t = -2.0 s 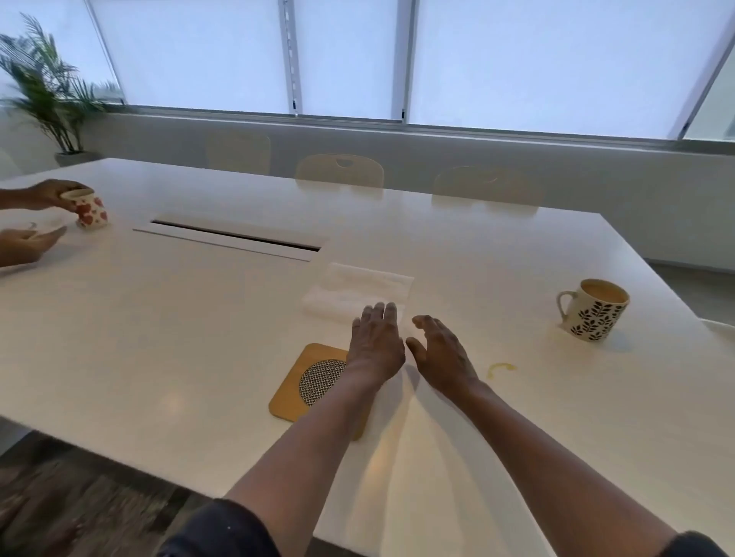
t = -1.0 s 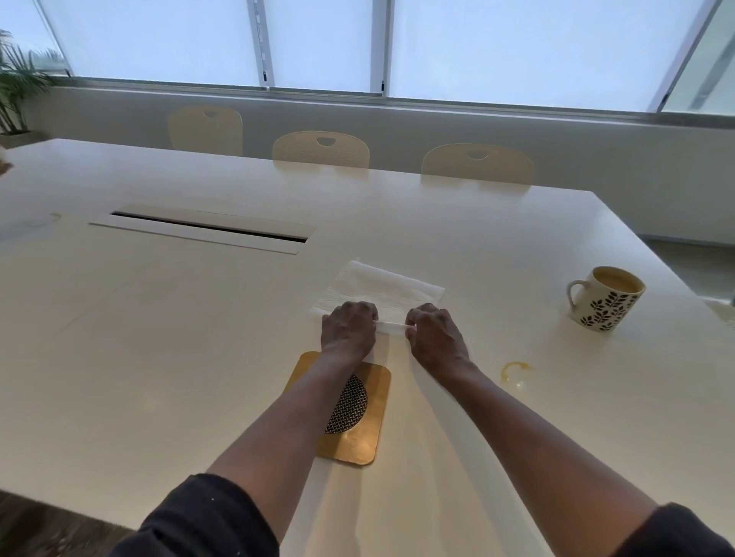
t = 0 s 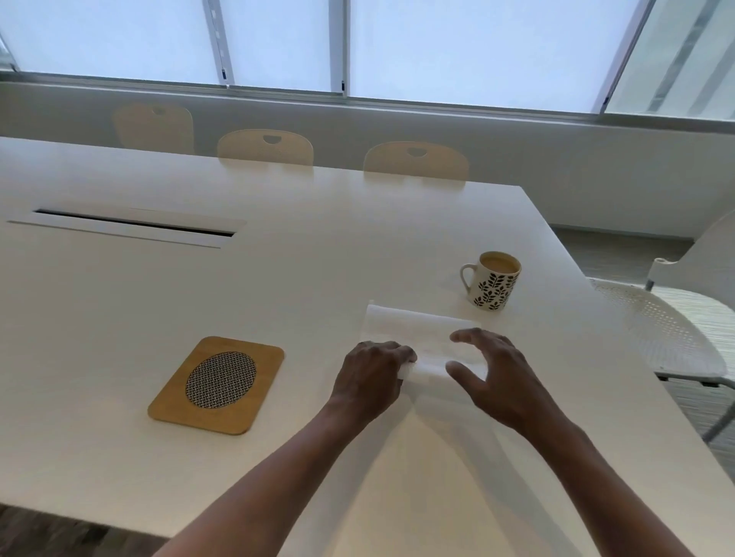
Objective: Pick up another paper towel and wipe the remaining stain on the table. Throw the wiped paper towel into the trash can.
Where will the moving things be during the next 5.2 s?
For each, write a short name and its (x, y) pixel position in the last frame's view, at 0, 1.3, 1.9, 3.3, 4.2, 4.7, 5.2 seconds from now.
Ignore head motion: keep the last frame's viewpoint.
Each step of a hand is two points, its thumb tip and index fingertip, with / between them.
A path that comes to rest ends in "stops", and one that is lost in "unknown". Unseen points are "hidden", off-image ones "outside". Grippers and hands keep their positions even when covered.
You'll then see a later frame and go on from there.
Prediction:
white paper towel: (425, 342) (390, 371) (483, 398) (434, 444) (638, 454) outside outside
left hand: (395, 369)/(415, 352) (340, 348)/(339, 320) (332, 345)/(338, 320) (364, 359)/(358, 333) (711, 538)/(691, 423) outside outside
right hand: (447, 364)/(448, 336) (389, 387)/(372, 361) (507, 397)/(483, 379) (440, 464)/(423, 450) (690, 451)/(701, 440) outside outside

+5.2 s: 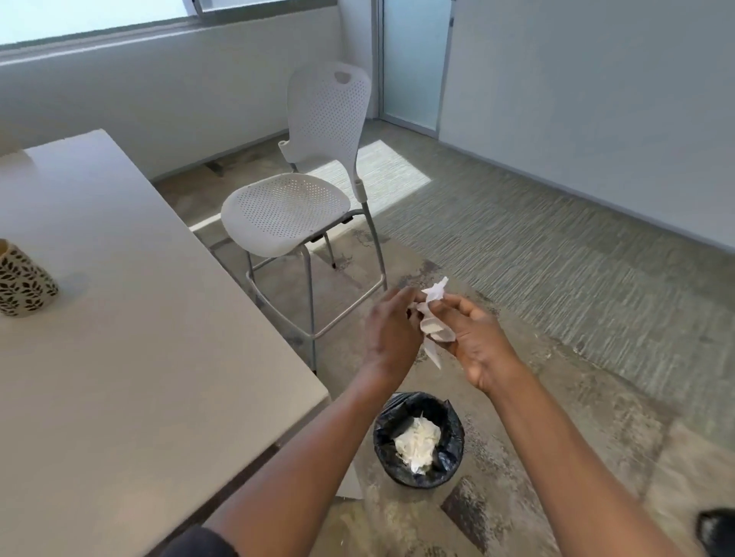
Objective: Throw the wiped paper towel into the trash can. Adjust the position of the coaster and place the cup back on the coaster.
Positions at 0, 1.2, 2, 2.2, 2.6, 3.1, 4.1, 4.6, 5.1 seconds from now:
white paper towel: (434, 322) (430, 417) (415, 445) (415, 445) (415, 445) (415, 445) hidden hidden hidden
left hand: (417, 315)/(426, 305) (389, 410)/(392, 402) (395, 406)/(395, 398) (399, 396)/(397, 381) (407, 341)/(405, 320) (312, 302)/(324, 272) outside outside outside
right hand: (429, 307)/(436, 301) (447, 416)/(440, 410) (450, 409)/(444, 402) (448, 392)/(443, 386) (435, 335)/(430, 334) (355, 276)/(354, 273) outside outside outside

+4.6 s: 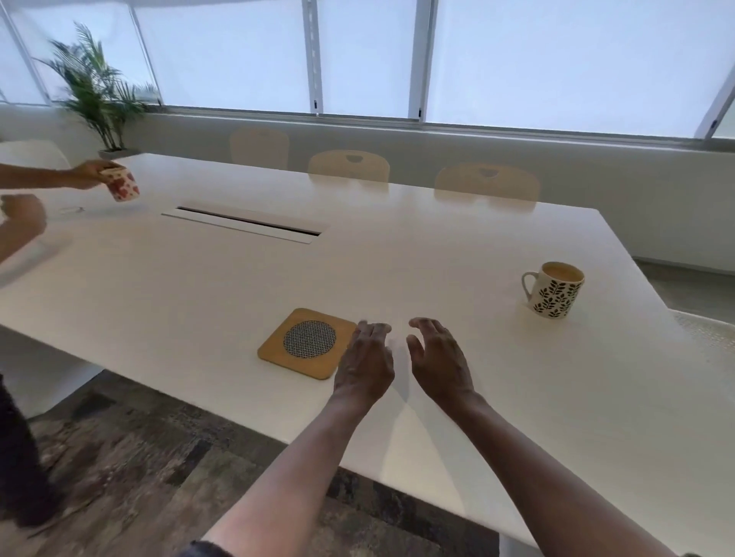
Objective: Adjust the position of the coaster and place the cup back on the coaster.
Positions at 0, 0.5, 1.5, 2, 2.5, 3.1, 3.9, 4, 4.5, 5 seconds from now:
square wooden coaster with mesh center: (309, 341) (312, 339) (363, 346) (451, 363) (476, 372) (474, 374) stops
left hand: (381, 347)/(384, 326) (311, 346)/(298, 326) (333, 338)/(329, 324) (423, 382)/(419, 338) (445, 392)/(442, 348) (441, 390)/(427, 342) (437, 388)/(430, 350) (439, 376)/(430, 345) (504, 305)/(499, 287) (517, 279)/(520, 275)
right hand: (408, 338)/(407, 323) (327, 369)/(352, 318) (374, 392)/(400, 317) (477, 416)/(500, 333) (510, 427)/(524, 341) (508, 422)/(536, 359) (502, 413)/(527, 380) (506, 408)/(529, 380) (544, 342)/(577, 322) (543, 311)/(571, 287)

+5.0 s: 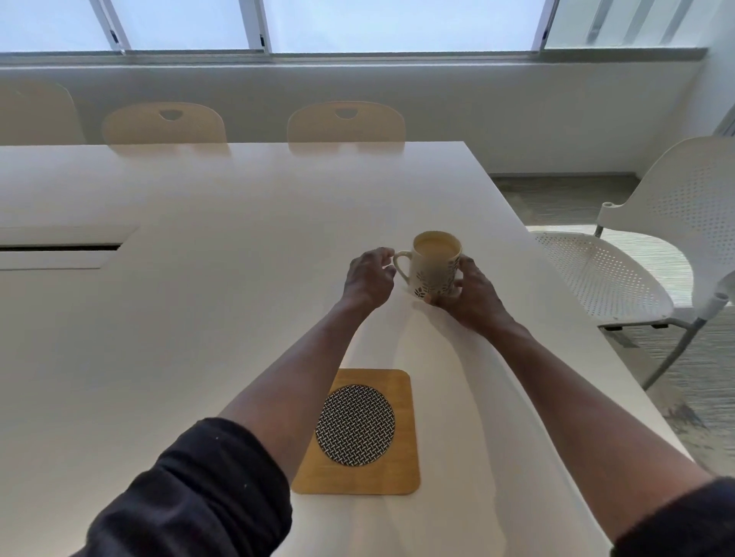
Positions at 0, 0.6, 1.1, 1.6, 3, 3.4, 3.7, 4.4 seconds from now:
white mug with black leaf pattern: (435, 266) (435, 263) (429, 267) (401, 299) (342, 412) stops
left hand: (390, 265)/(394, 257) (393, 262)/(401, 261) (381, 266)/(392, 266) (347, 292)/(357, 292) (285, 393)/(297, 393) (290, 396)/(297, 394) stops
right hand: (426, 298)/(452, 258) (421, 287)/(450, 258) (414, 292)/(445, 259) (382, 327)/(421, 285) (314, 450)/(372, 380) (309, 454)/(370, 383) (309, 457)/(370, 387) (317, 456)/(370, 387)

